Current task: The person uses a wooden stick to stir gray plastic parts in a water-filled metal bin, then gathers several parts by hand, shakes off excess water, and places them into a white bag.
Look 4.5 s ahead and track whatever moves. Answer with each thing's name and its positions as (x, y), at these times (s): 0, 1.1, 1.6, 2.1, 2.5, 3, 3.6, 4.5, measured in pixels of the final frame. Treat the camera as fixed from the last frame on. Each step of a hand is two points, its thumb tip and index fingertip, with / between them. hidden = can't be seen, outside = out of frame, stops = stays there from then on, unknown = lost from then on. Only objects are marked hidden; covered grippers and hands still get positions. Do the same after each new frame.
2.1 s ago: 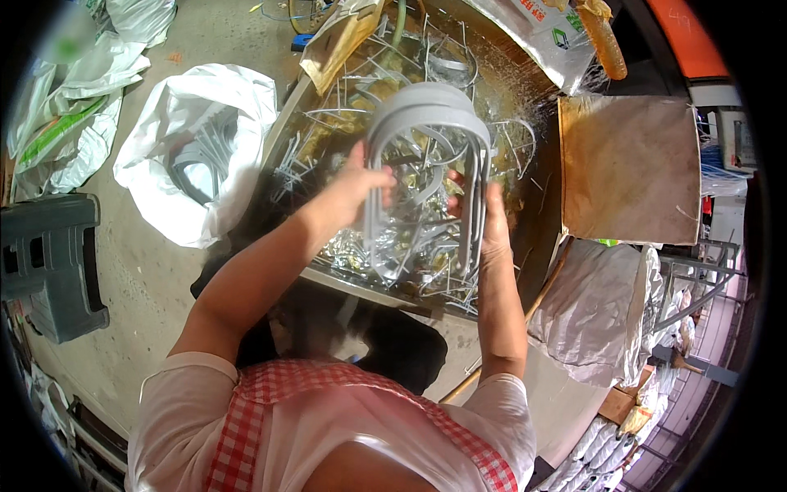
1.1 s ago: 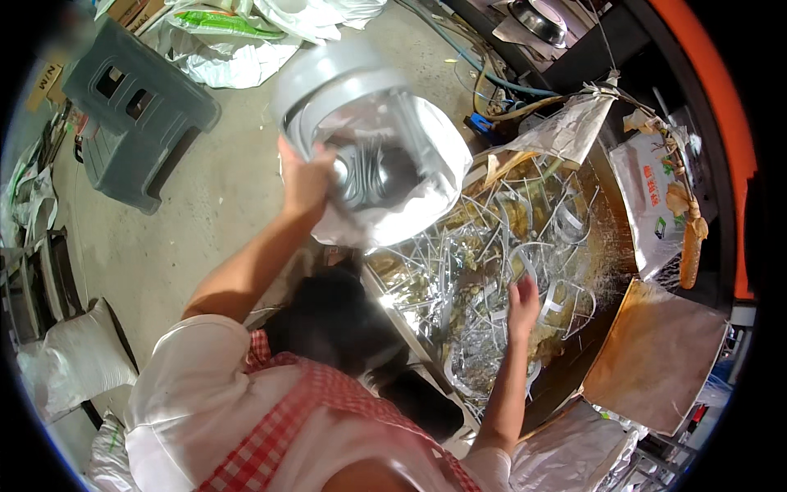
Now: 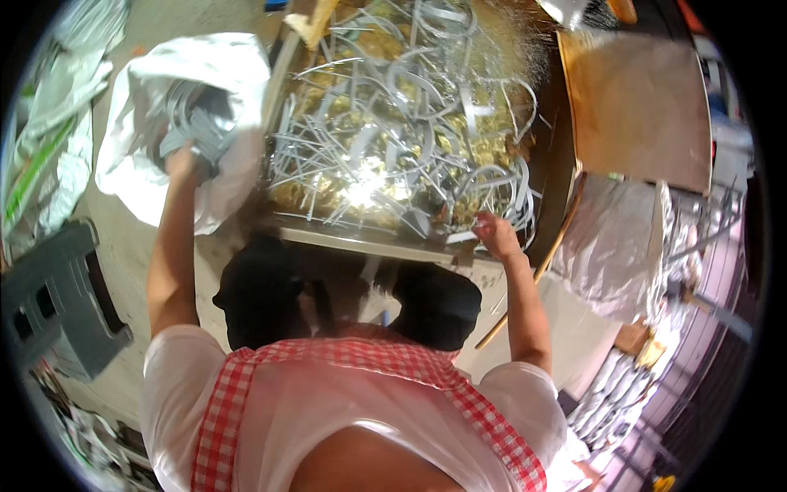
bunch of gray U-shaped plastic handles: (197, 133) (220, 137) stops
bunch of gray U-shaped plastic handles: hidden hidden hidden hidden (376, 101) (382, 97) (401, 140) (433, 171)
left hand: (196, 135)/(192, 142) (423, 129)/(416, 110) (330, 142)/(318, 130) (319, 143)/(326, 132) (361, 148)/(379, 137) (386, 163)/(377, 162) (401, 118)/(397, 109) (446, 154)/(452, 145)
right hand: (474, 231)/(477, 215) (424, 127)/(442, 125) (474, 126)/(480, 113) (378, 170)/(373, 163) (420, 133)/(427, 129) (396, 118)/(397, 129) (401, 154)/(394, 138) (468, 171)/(465, 174)

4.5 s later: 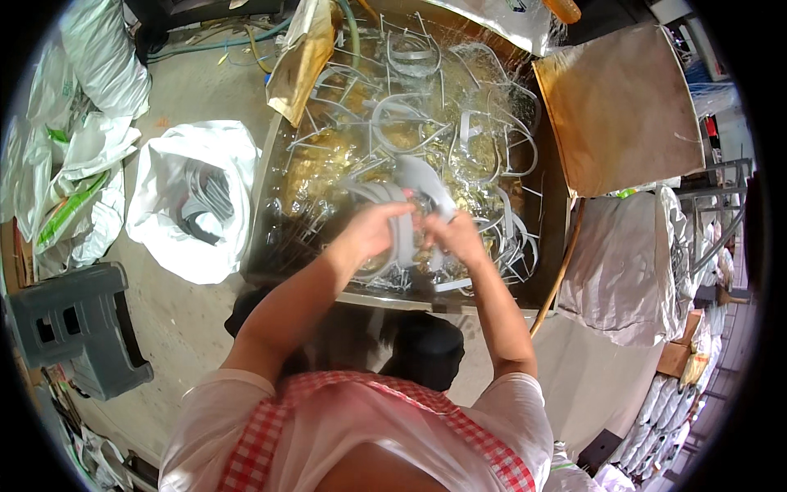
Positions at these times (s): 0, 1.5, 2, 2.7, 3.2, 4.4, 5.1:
bunch of gray U-shaped plastic handles: (400, 219) (326, 172) (408, 207) (357, 189) (387, 202) (399, 236) (381, 231)
left hand: (406, 201)/(414, 192) (380, 209)/(375, 182) (428, 243)/(442, 216) (391, 211)/(399, 168) (416, 237)/(419, 209) (379, 227)/(418, 223) (359, 214)/(421, 220)
right hand: (434, 214)/(435, 218) (467, 204)/(469, 198) (460, 172)/(456, 160) (541, 218)/(528, 225) (425, 203)/(407, 211) (394, 191)/(377, 164) (386, 183)/(373, 148)

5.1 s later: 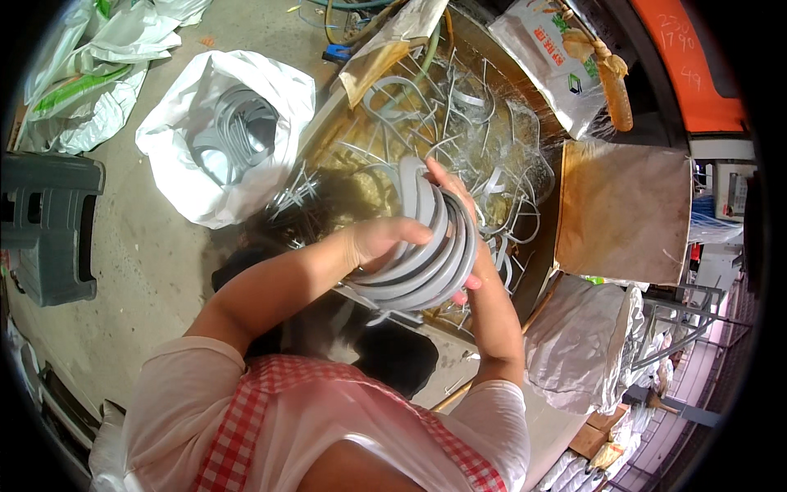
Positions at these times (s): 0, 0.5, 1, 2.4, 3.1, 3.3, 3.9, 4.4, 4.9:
bunch of gray U-shaped plastic handles: (421, 244) (422, 255) (465, 200) (426, 156) (482, 221) (473, 209) (307, 78) (216, 119) (209, 170)
open white woven bag: (226, 138) (226, 138) (226, 138) (226, 138) (226, 138) (226, 138) (226, 138) (246, 144) (214, 150)
left hand: (428, 225)/(465, 248) (442, 222)/(468, 267) (449, 227)/(415, 137) (400, 178)/(402, 169) (432, 229)/(451, 174) (422, 227)/(441, 161) (258, 112)/(234, 78) (160, 162)/(164, 157) (136, 166)/(141, 158)
right hand: (431, 201)/(433, 166) (436, 206)/(428, 182) (481, 191)/(486, 181) (469, 223)/(462, 209) (479, 216)/(474, 196) (479, 216)/(466, 197) (349, 137)/(385, 108) (246, 129)/(269, 91) (224, 166)/(227, 145)

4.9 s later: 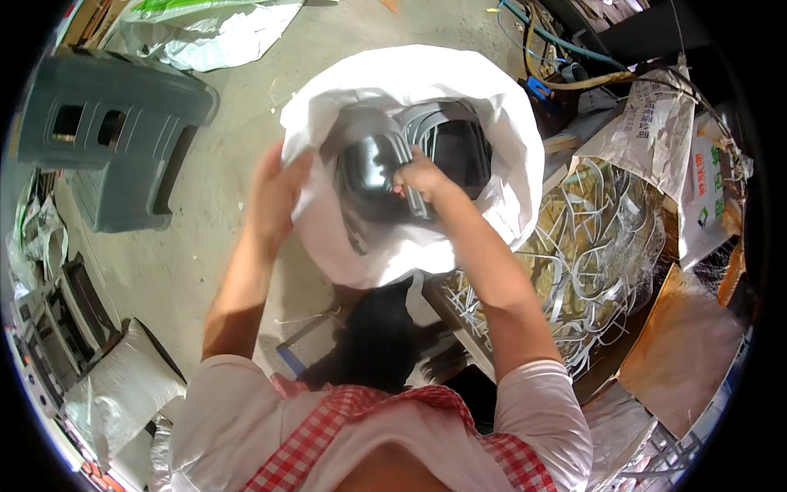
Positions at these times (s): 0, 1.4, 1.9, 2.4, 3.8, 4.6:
bunch of gray U-shaped plastic handles: hidden (533, 311) (562, 304) (596, 330) (606, 323) (592, 323)
left hand: (308, 155)/(312, 139) (561, 331)/(565, 313) (569, 323)/(562, 312) (583, 345)/(588, 309) (576, 344)/(600, 326) (561, 332)/(581, 332)
right hand: (401, 176)/(407, 148) (535, 286)/(513, 289) (551, 320)/(549, 304) (589, 348)/(594, 337) (606, 342)/(605, 331) (580, 354)/(590, 333)

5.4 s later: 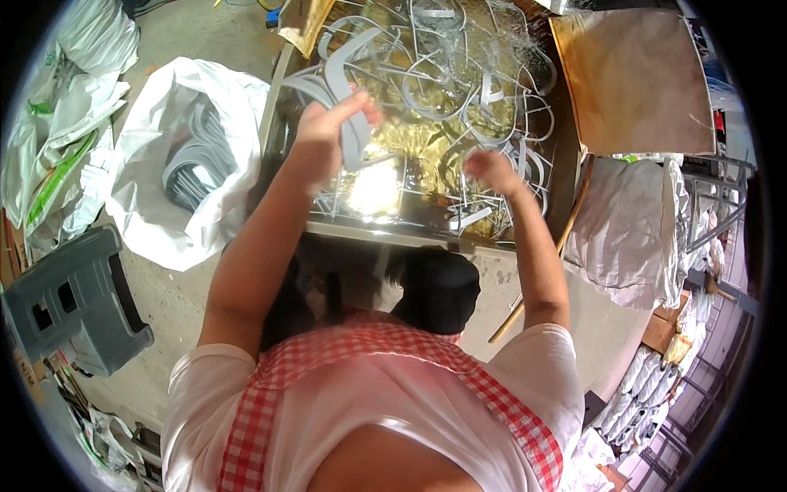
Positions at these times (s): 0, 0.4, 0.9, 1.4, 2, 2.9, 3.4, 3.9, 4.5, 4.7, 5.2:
bunch of gray U-shaped plastic handles: (338, 98) (365, 110) (395, 169) (381, 149) (376, 146) (423, 132) (424, 123) (413, 155) (397, 112) (412, 149) (372, 111)
left hand: (361, 95)/(362, 89) (392, 106)/(400, 111) (421, 140)/(427, 146) (402, 170)/(405, 155) (404, 156)/(406, 140) (452, 177)/(446, 148) (456, 175)/(450, 157) (432, 142)/(436, 137) (433, 158)/(425, 131) (436, 172)/(444, 146) (386, 114)/(388, 96)
right hand: (468, 169)/(464, 166) (455, 228)/(452, 216) (425, 212)/(423, 204) (502, 148)/(492, 155) (494, 134)/(479, 140) (509, 192)/(512, 175) (562, 180)/(548, 171) (483, 184)/(481, 172) (475, 200)/(480, 184) (445, 151)/(446, 129) (420, 160)/(422, 138)

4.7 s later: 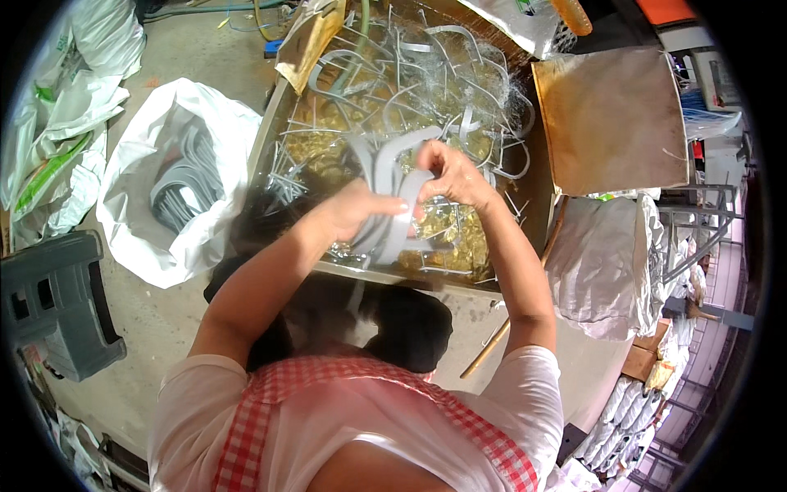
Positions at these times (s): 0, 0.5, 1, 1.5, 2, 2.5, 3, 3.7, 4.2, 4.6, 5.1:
bunch of gray U-shaped plastic handles: (387, 191) (352, 154) (346, 148) (371, 171) (420, 195) (420, 207) (420, 163) (403, 142) (404, 132) (378, 99) (352, 88)
left hand: (407, 214)/(417, 189) (364, 157)/(368, 140) (361, 155)/(372, 142) (398, 182)/(401, 171) (413, 248)/(432, 217) (391, 264)/(420, 240) (383, 135)/(357, 102) (362, 124)/(341, 86) (372, 150)/(362, 130) (353, 135)/(332, 103) (320, 117)/(305, 77)
right hand: (419, 193)/(421, 172) (396, 201)/(399, 179) (399, 199)/(402, 185) (403, 214)/(422, 180) (423, 153)/(419, 134) (415, 152)/(413, 136) (470, 134)/(456, 129) (448, 170)/(436, 152) (465, 157)/(444, 144) (462, 167)/(417, 161) (421, 232)/(418, 201)

